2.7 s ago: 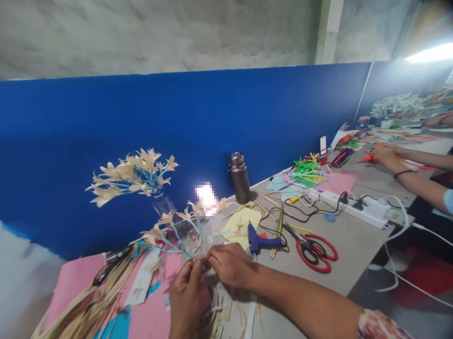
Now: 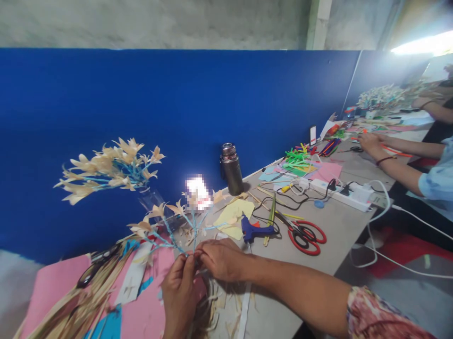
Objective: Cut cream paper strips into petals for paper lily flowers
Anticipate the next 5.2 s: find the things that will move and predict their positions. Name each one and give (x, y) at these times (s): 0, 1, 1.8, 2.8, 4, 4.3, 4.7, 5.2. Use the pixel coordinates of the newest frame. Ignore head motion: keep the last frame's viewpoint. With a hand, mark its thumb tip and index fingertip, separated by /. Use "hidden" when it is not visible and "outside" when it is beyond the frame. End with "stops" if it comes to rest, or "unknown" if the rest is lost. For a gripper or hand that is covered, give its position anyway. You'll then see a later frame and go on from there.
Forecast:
right hand: (199, 258)/(197, 259) (200, 249)/(200, 264) (231, 194)/(228, 209) (203, 248)/(198, 249) (203, 236)/(210, 246) (227, 203)/(230, 204) (200, 250)/(205, 254) (218, 210)/(227, 220)

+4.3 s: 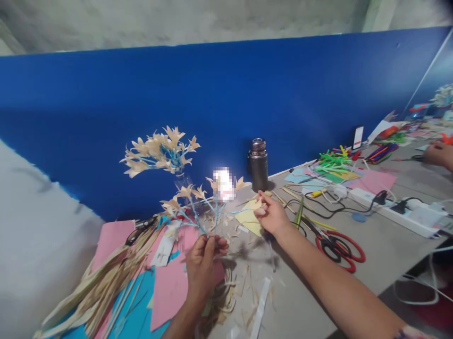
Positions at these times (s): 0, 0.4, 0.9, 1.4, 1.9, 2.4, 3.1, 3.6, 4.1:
paper lily sprig with blue stems: (199, 205) (199, 204) (200, 205) (200, 207) (187, 204) (166, 204) (172, 199) (172, 197) (164, 197)
left hand: (216, 237)/(217, 241) (216, 236)/(217, 240) (217, 237)/(218, 241) (217, 236)/(220, 240) (201, 234)/(208, 237) (179, 229)/(185, 234) (179, 229)/(188, 235) (185, 218)/(194, 219) (173, 218)/(178, 221)
right hand: (252, 197)/(254, 198) (224, 236)/(228, 240) (244, 202)/(251, 213) (222, 228)/(225, 235) (228, 229)/(234, 243) (220, 237)/(229, 251) (181, 222)/(188, 221) (197, 211)/(202, 215) (181, 216)/(188, 221)

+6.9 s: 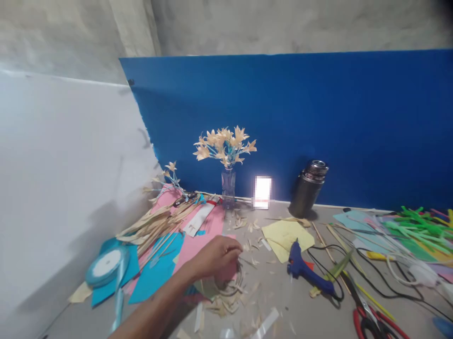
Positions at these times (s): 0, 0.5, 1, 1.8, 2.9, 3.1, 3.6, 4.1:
left hand: (237, 250)/(241, 260) (225, 225)/(228, 227) (234, 222)/(236, 228) (239, 226)/(239, 229) (256, 244)/(258, 242) (260, 248)/(260, 246) (256, 236)/(256, 243) (256, 243)/(252, 244)

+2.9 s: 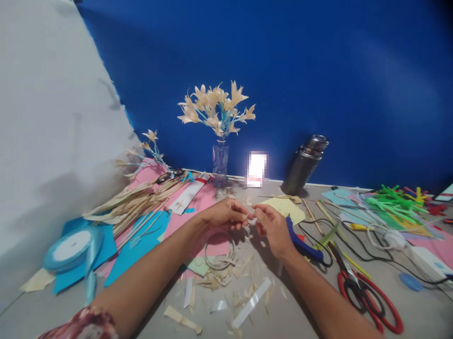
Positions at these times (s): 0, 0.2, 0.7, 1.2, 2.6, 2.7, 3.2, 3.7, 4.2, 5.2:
small cream paper strip: (251, 216) (254, 217) (252, 212) (252, 214) (258, 211) (256, 211) (256, 213) (259, 212) (261, 218) (242, 222)
left hand: (250, 219)/(252, 218) (254, 224)/(254, 221) (252, 211)/(250, 218) (251, 218)/(246, 220) (262, 208)/(260, 209) (260, 208)/(257, 209) (259, 213)/(257, 215) (259, 213)/(258, 216) (264, 213)/(259, 219) (242, 223)/(240, 228)

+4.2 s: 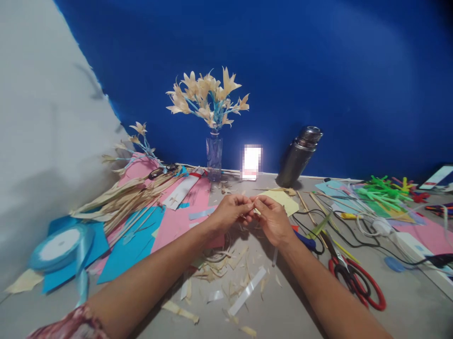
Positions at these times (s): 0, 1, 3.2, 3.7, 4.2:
small cream paper strip: (256, 210) (237, 215) (183, 220) (214, 223) (213, 215)
left hand: (258, 206)/(253, 211) (236, 216)/(234, 221) (188, 227)/(181, 226) (216, 225)/(207, 229) (221, 226)/(211, 231)
right hand: (254, 200)/(252, 201) (253, 204)/(254, 206) (368, 273)/(364, 277) (340, 267)/(354, 286) unknown

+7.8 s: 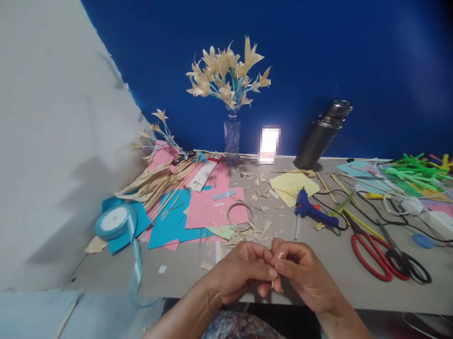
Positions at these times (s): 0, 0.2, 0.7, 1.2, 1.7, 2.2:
small cream paper strip: (276, 264) (270, 254) (239, 193) (247, 186) (254, 194) (261, 186)
left hand: (278, 275)/(278, 273) (272, 264)/(270, 269) (218, 186)/(220, 192) stops
right hand: (276, 263)/(279, 268) (267, 258)/(272, 266) (240, 193)/(240, 197) (248, 187)/(249, 190) (253, 190)/(255, 197) (262, 181)/(261, 186)

